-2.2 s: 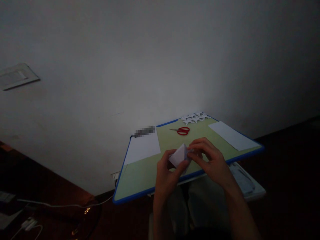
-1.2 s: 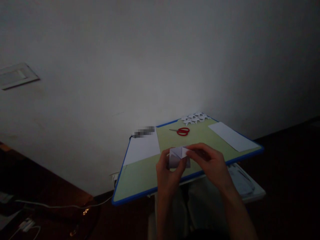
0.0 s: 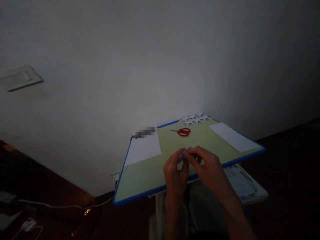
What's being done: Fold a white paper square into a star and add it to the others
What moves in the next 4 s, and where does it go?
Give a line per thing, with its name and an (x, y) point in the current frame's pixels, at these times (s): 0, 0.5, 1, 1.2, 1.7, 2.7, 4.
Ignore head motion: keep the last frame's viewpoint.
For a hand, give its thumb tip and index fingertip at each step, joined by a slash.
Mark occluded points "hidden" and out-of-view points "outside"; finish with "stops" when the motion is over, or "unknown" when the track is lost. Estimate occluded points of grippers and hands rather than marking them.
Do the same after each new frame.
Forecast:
folded white paper: (183, 155) (182, 162) (187, 163) (186, 161) (187, 162) stops
left hand: (186, 157)/(186, 150) (189, 165)/(186, 155) (188, 160)/(186, 156) (186, 159)/(183, 154) (185, 158)/(185, 158) (186, 157)/(186, 160) (189, 162)/(189, 162)
right hand: (185, 155)/(184, 158) (188, 155)/(185, 156) (189, 154)/(187, 146) (187, 157)/(186, 150) (187, 157)/(186, 152) (188, 159)/(187, 158) (192, 156)/(189, 159)

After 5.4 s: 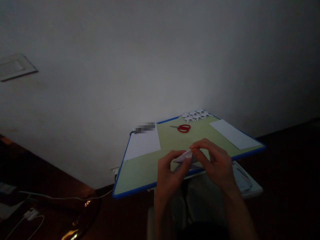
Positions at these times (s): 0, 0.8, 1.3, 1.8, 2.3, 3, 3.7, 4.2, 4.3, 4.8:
folded white paper: (187, 159) (188, 158) (187, 159) (186, 161) (181, 160) (181, 160) (181, 160) (185, 168) (185, 169) (184, 172)
left hand: (190, 159)/(191, 157) (190, 160)/(191, 160) (189, 160)/(190, 161) (182, 154)/(182, 156) (175, 152)/(176, 154) (176, 151)/(176, 149) (176, 150)/(176, 148) (183, 155)/(182, 154) (184, 157)/(184, 155) (184, 160)/(184, 158)
right hand: (193, 150)/(191, 151) (193, 148)/(191, 150) (191, 149)/(189, 151) (188, 153)/(182, 151) (196, 163)/(188, 157) (196, 165)/(188, 158) (195, 166)/(190, 159) (199, 173)/(187, 167) (199, 173)/(186, 169) (189, 173)/(185, 174)

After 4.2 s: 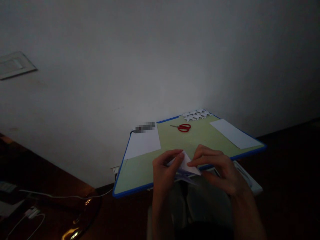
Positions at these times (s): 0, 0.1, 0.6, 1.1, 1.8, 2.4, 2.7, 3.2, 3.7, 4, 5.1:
left hand: (183, 155)/(182, 153) (184, 156)/(184, 154) (184, 159)/(184, 157) (180, 155)/(178, 152) (181, 153)/(178, 152) (182, 154)/(180, 154) (179, 153)/(178, 153) (181, 158)/(182, 159) (186, 162)/(188, 162) (183, 162)/(183, 163) (181, 163)/(182, 163)
right hand: (199, 172)/(187, 166) (199, 172)/(186, 168) (189, 173)/(185, 173) (185, 156)/(186, 151) (186, 157)/(181, 151) (186, 158)/(182, 152) (184, 161)/(179, 150) (188, 160)/(188, 158) (190, 163)/(191, 162) (189, 165)/(192, 162) (190, 166)/(190, 168)

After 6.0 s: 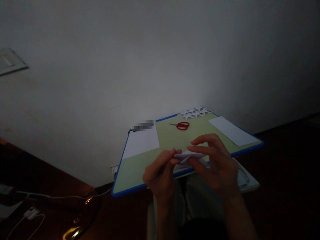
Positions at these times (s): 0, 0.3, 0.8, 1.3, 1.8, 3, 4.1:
folded white paper: (186, 159) (186, 160) (188, 164) (188, 166) (187, 164) (188, 164) (188, 161)
left hand: (178, 158)/(175, 152) (183, 159)/(176, 148) (187, 165)/(188, 165) (185, 166)/(189, 168) (185, 193)/(188, 157) (180, 152)/(182, 150) (178, 153)/(181, 151)
right hand: (190, 158)/(189, 149) (192, 158)/(191, 155) (192, 165)/(187, 160) (191, 166)/(185, 160) (192, 159)/(190, 157) (188, 155)/(183, 152) (187, 150)/(186, 150)

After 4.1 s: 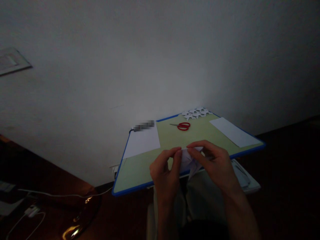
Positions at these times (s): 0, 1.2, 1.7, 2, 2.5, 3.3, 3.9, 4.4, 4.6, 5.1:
left hand: (179, 152)/(182, 151) (178, 152)/(180, 152) (182, 154)/(184, 154) (182, 154)/(185, 155) (185, 154)/(186, 154) (187, 157)/(177, 150) (186, 161)/(180, 166) (184, 157)/(179, 166) (182, 152)/(183, 159) (183, 154)/(185, 157)
right hand: (188, 149)/(187, 150) (189, 154)/(186, 152) (186, 155)/(188, 154) (187, 153)/(188, 160) (190, 150)/(189, 152) (189, 166)/(185, 149) (186, 157)/(181, 145) (182, 164)/(180, 144) (184, 158)/(184, 143) (185, 157)/(184, 146)

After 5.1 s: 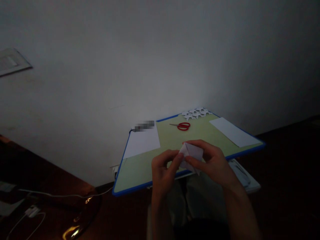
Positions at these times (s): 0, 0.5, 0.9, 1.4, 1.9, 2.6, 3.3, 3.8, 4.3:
folded white paper: (189, 157) (188, 154) (187, 158) (189, 164) (190, 169) (194, 161) (188, 150) (190, 150) (190, 149)
left hand: (183, 154)/(185, 157) (182, 151)/(181, 154) (183, 152)/(180, 157) (186, 167)/(185, 167) (183, 174)/(185, 176) (182, 167)/(186, 160) (187, 155)/(186, 155) (185, 161)/(188, 163) (183, 157)/(184, 157)
right hand: (185, 157)/(184, 146) (187, 162)/(184, 143) (186, 161)/(183, 145) (188, 166)/(183, 150) (190, 173)/(180, 154) (192, 162)/(187, 148) (184, 153)/(187, 140) (186, 151)/(189, 138) (188, 148)/(191, 137)

